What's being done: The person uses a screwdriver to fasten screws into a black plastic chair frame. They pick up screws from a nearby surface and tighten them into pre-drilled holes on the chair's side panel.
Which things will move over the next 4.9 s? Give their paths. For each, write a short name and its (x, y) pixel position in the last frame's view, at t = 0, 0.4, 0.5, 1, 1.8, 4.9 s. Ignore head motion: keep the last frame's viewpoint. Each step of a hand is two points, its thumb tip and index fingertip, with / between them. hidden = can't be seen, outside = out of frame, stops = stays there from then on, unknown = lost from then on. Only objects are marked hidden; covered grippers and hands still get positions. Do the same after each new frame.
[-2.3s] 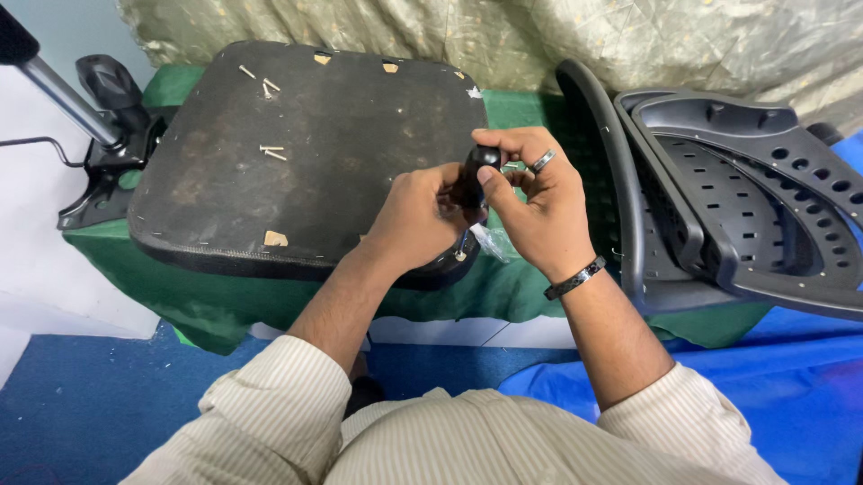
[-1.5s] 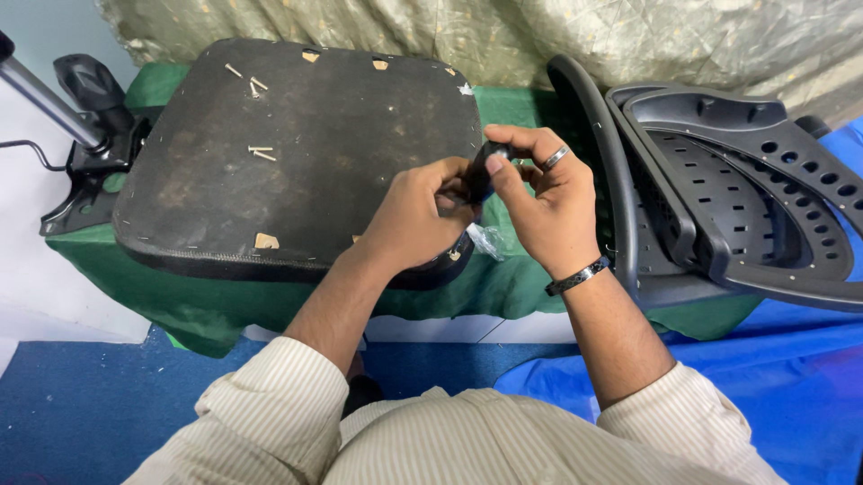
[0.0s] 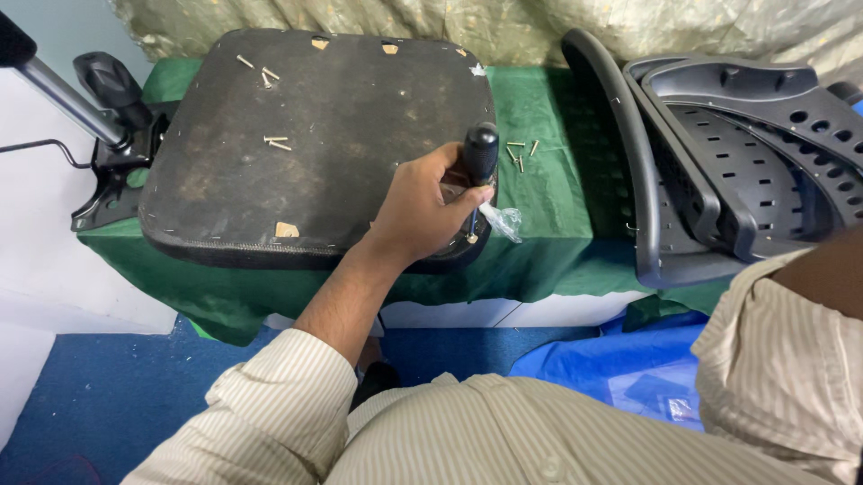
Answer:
left hand: (488, 192)/(484, 168) (484, 189)/(481, 169) (483, 189)/(481, 168) (485, 192)/(478, 169) (478, 198)/(472, 177) (420, 68)/(429, 44)

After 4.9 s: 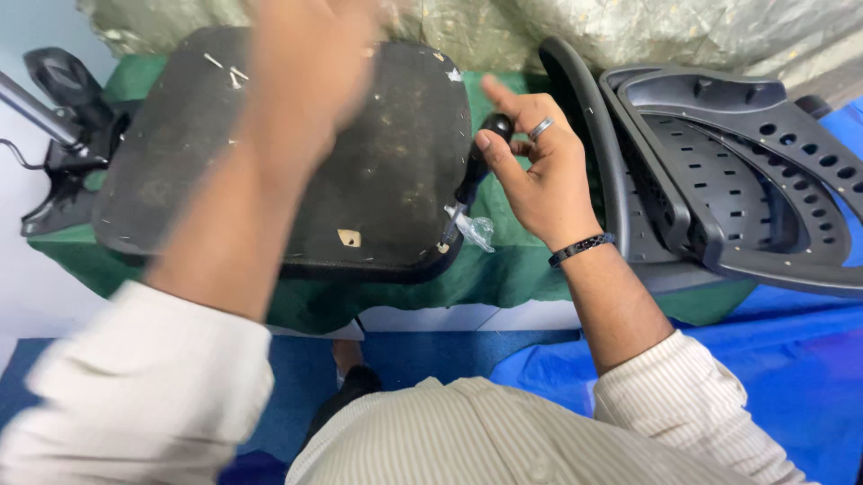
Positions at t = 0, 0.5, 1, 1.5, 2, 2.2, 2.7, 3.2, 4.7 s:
left hand: (407, 71)/(417, 47) (478, 202)/(463, 187) (487, 206)/(484, 191) (485, 210)/(474, 195) (474, 214)/(467, 203) (476, 210)/(460, 202) (479, 204)/(465, 189) (485, 205)/(477, 188) (476, 208)/(475, 194)
right hand: (483, 141)/(489, 88) (472, 156)/(469, 123) (488, 152)/(485, 116) (495, 151)/(484, 120) (477, 151)/(476, 111) (484, 156)/(480, 120) (478, 157)/(476, 132) (485, 165)/(483, 131) (474, 174)/(484, 134)

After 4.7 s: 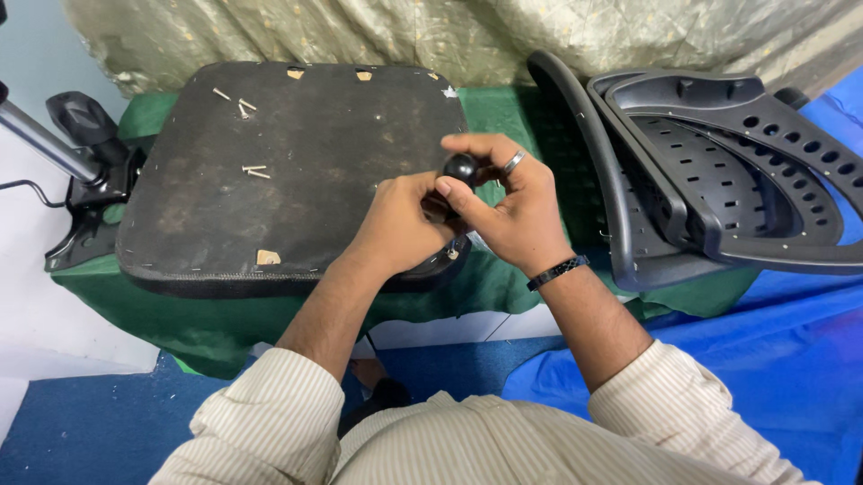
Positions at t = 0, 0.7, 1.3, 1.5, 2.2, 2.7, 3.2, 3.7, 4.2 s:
left hand: (457, 217)/(455, 203) (476, 217)/(463, 207) (462, 215)/(470, 196) (462, 209)/(462, 194) (461, 213)/(463, 184) (461, 217)/(450, 198) (461, 209)/(467, 190) (462, 216)/(459, 204) (470, 214)/(459, 190)
right hand: (447, 184)/(453, 146) (469, 170)/(463, 147) (468, 168)/(488, 121) (465, 163)/(470, 132) (473, 159)/(464, 138) (455, 171)/(454, 144) (457, 175)/(446, 141) (464, 170)/(454, 139) (461, 167)/(454, 142)

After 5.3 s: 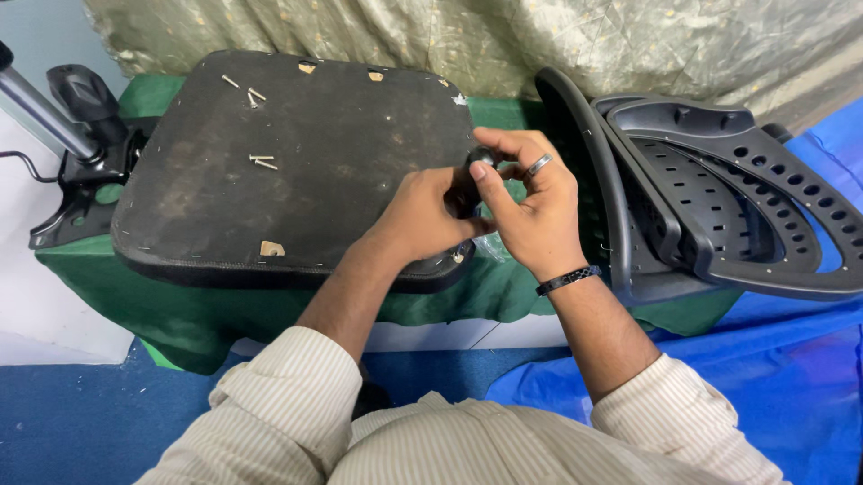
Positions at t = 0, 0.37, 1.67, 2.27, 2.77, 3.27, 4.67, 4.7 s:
left hand: (486, 225)/(466, 206) (485, 214)/(471, 203) (482, 212)/(482, 195) (482, 211)/(477, 198) (473, 215)/(478, 200) (473, 229)/(473, 206) (472, 227)/(465, 209) (471, 226)/(461, 210)

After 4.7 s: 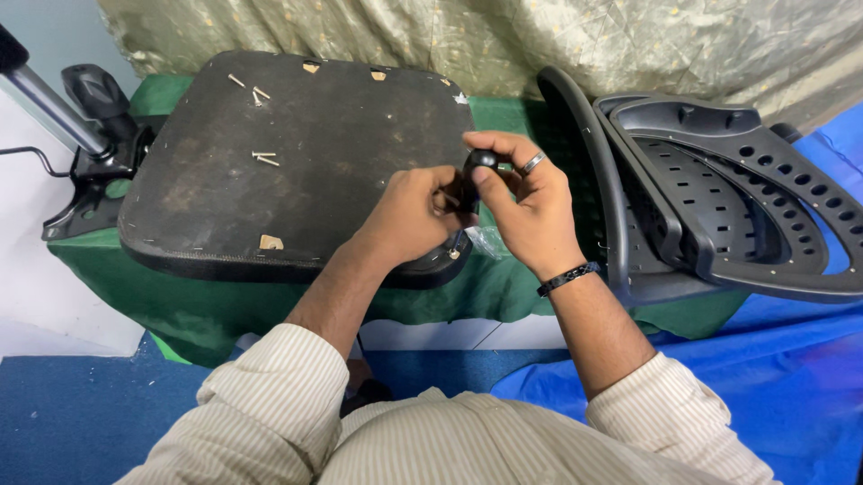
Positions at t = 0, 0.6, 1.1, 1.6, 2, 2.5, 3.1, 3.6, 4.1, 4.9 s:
left hand: (468, 221)/(458, 205) (477, 222)/(459, 209) (481, 223)/(462, 204) (480, 217)/(467, 204) (484, 211)/(464, 197) (487, 208)/(466, 186) (479, 210)/(470, 182) (474, 207)/(459, 196) (471, 210)/(460, 192) (479, 206)/(473, 187)

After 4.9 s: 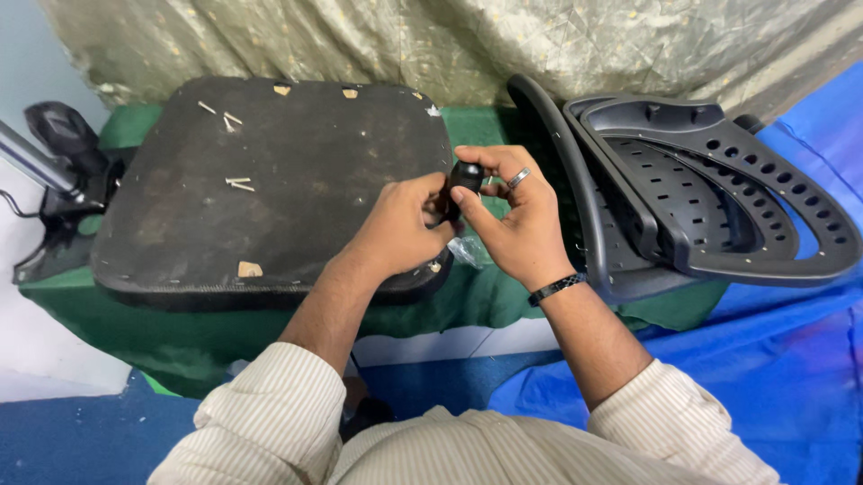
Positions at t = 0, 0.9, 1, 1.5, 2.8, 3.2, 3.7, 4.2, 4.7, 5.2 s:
left hand: (461, 220)/(454, 201) (452, 234)/(446, 215) (455, 237)/(454, 213) (454, 243)/(450, 224) (458, 234)/(443, 217) (463, 225)/(459, 210) (459, 225)/(442, 210) (467, 233)/(454, 214) (463, 232)/(454, 223) (464, 232)/(444, 211)

